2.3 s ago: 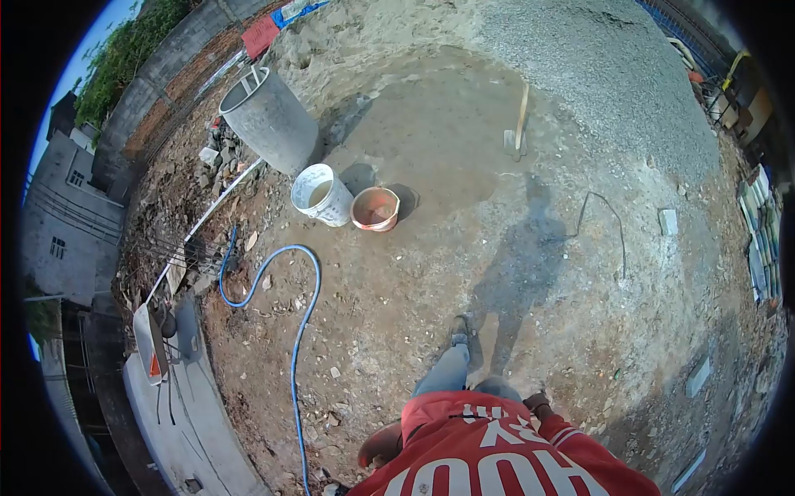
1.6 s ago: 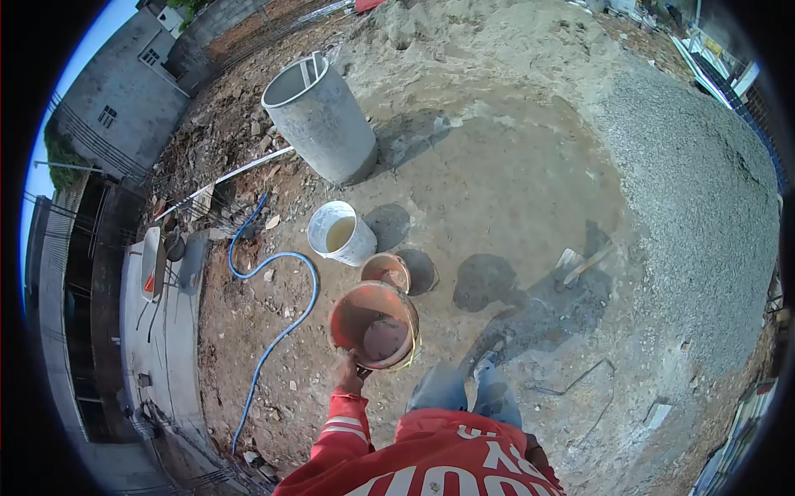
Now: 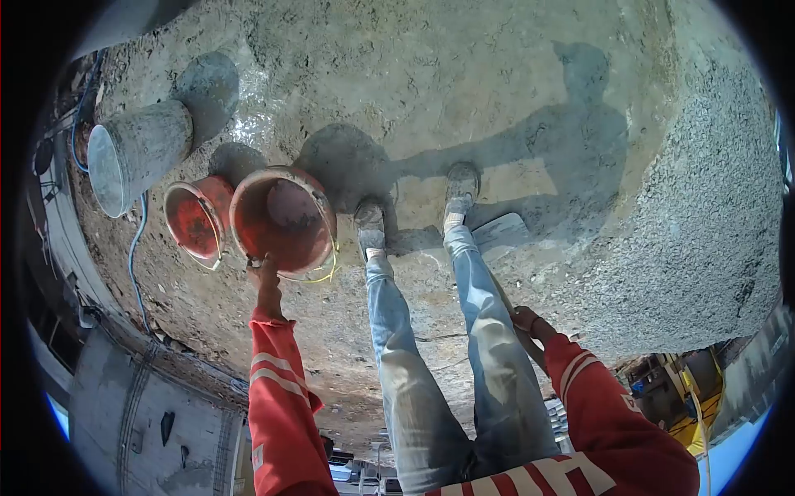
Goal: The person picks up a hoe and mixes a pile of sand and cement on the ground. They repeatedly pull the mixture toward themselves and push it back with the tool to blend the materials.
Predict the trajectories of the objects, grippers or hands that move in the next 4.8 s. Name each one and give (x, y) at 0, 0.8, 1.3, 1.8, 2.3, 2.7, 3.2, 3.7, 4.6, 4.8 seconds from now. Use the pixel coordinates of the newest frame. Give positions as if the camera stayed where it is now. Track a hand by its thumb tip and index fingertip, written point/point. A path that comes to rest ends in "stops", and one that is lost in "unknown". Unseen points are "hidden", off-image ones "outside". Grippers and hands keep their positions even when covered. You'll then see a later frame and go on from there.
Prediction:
wooden-handled hoe: (507, 298) (585, 271) (660, 36) hidden hidden hidden hidden hidden hidden hidden
left hand: (271, 249)/(259, 254) (333, 407)/(331, 394) unknown
right hand: (505, 311)/(510, 316) (590, 318)/(596, 323) unknown

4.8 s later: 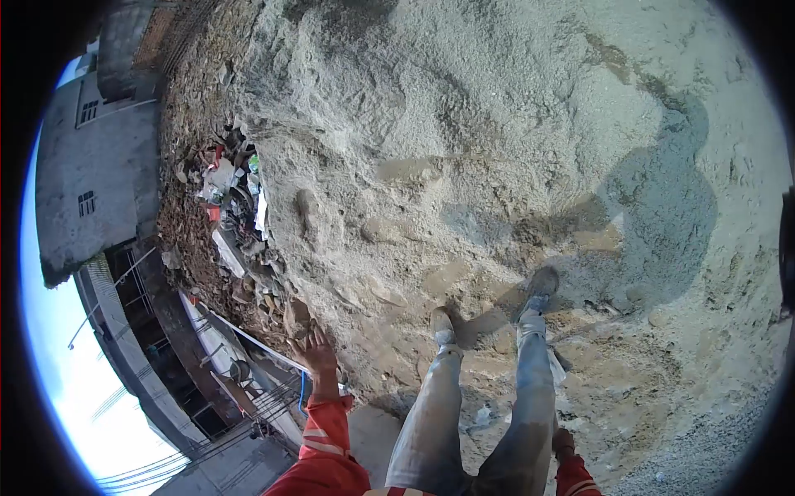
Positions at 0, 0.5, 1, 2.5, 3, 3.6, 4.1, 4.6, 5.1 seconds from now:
wooden-handled hoe: (558, 372) (532, 357) (141, 114) (488, 328) (523, 393) (226, 3) (388, 90) (441, 229) (531, 371)
left hand: (290, 337)/(303, 322) (477, 357)/(495, 356) (114, 140)/(120, 138) (492, 281)/(490, 283) (541, 380)/(537, 380) unknown
right hand: (549, 433)/(556, 432) (515, 473)/(533, 468) (227, 255)/(230, 250) (502, 397)/(513, 388) (517, 458)/(525, 454) (288, 121)/(301, 88) (370, 220)/(387, 207) (451, 315)/(464, 303) (522, 434)/(532, 428)

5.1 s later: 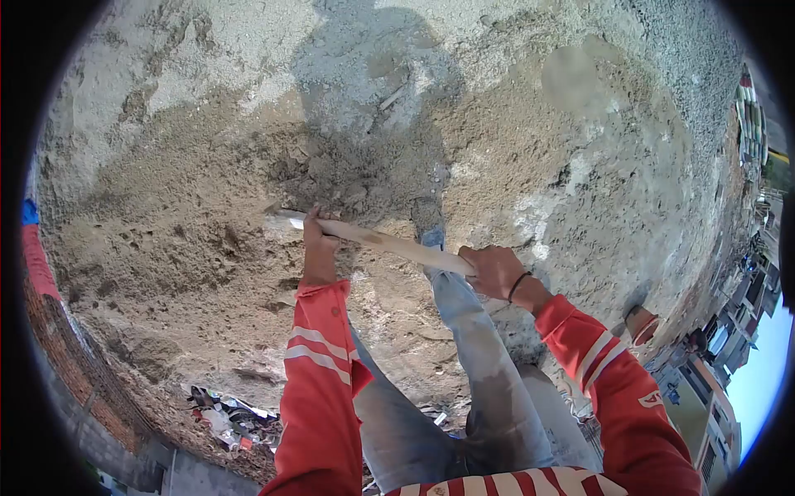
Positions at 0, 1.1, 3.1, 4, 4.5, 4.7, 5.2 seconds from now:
wooden-handled hoe: (366, 237) (45, 306) (311, 232) (170, 320) (224, 326) (295, 305) (521, 300)
right hand: (472, 274)/(466, 256) (70, 313)/(66, 303) (446, 309)/(448, 298) (210, 357)/(210, 345) (269, 348)/(266, 334) (367, 329)/(361, 314) (595, 338)/(597, 328)

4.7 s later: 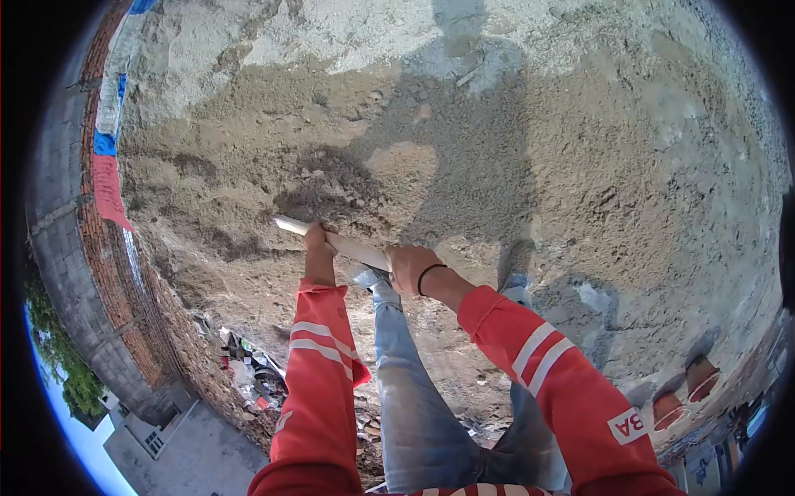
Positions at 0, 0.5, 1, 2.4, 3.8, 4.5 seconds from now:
wooden-handled hoe: (335, 241) (582, 293) (97, 185) (273, 144) (171, 188) (243, 217)
left hand: (322, 214)/(323, 219) (579, 263)/(576, 272) (54, 181)/(60, 182) (305, 145)/(299, 152) (183, 196)/(175, 198) (263, 207)/(261, 211)
right hand: (397, 273)/(396, 257) (657, 358)/(662, 344) (185, 228)/(183, 215) (314, 188)/(324, 177) (203, 238)/(206, 224) (267, 255)/(271, 247)

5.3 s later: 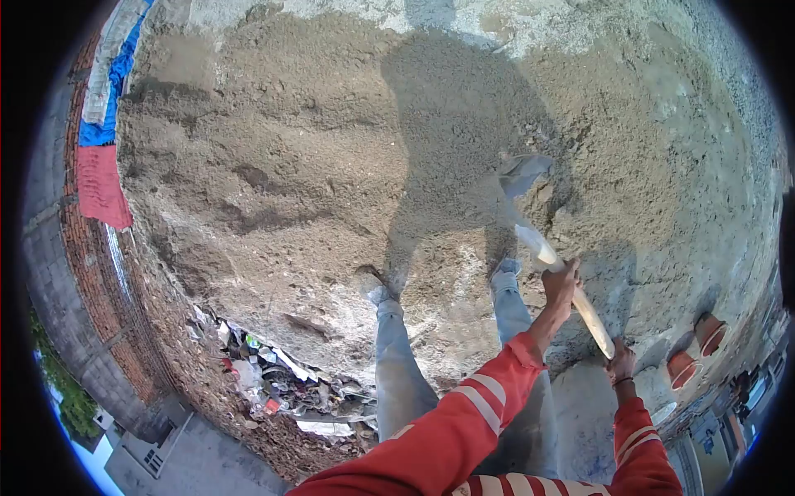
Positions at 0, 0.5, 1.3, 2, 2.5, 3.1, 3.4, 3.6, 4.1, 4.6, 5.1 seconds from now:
wooden-handled hoe: (553, 260) (172, 192) (304, 260) (594, 295) (214, 214) (298, 294) (298, 284) (358, 280) (585, 290) (170, 202) (120, 227)
left hand: (577, 253)/(572, 261) (173, 198)/(161, 190) (307, 238)/(310, 237) (599, 265)/(594, 270) (168, 170)/(167, 171) (316, 310)/(310, 312) (307, 272)/(310, 269) (342, 247)/(343, 251) (578, 256)/(575, 260) (125, 203)/(130, 208) (131, 223)/(129, 230)
right hand: (604, 355)/(613, 341) (217, 262)/(215, 246) (331, 303)/(337, 301) (644, 366)/(649, 356) (278, 287)/(280, 276) (312, 338)/(319, 339) (306, 321)/(311, 324) (394, 335)/(399, 333) (644, 345)/(648, 335) (311, 286)/(317, 277) (157, 251)/(162, 238)

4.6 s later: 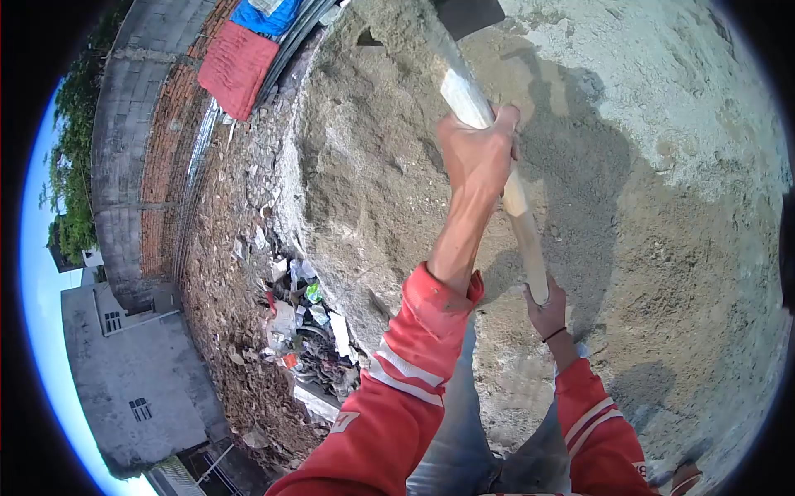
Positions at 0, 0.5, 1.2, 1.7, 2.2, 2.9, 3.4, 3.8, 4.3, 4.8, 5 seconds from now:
wooden-handled hoe: (487, 136) (302, 105) (379, 146) (579, 290) (677, 398) (273, 115) (334, 170) (359, 178) (542, 281) (667, 406) (637, 388)
left hand: (513, 106)/(504, 114) (322, 111)/(312, 115) (405, 154)/(406, 156) (547, 248)/(546, 253) (683, 374)/(682, 378) (257, 69)/(256, 68) (359, 179)/(356, 183) (377, 182)/(377, 184) (532, 250)/(531, 255) (678, 384)/(675, 387) (645, 359)/(642, 361)
right hand: (526, 285)/(536, 281) (336, 157)/(345, 149) (422, 198)/(427, 191) (630, 332)/(630, 318) (698, 455)/(701, 453) (362, 220)/(367, 200) (360, 215)/(370, 204) (391, 218)/(397, 210) (588, 317)/(588, 308) (679, 469)/(683, 465) (647, 453)/(653, 447)

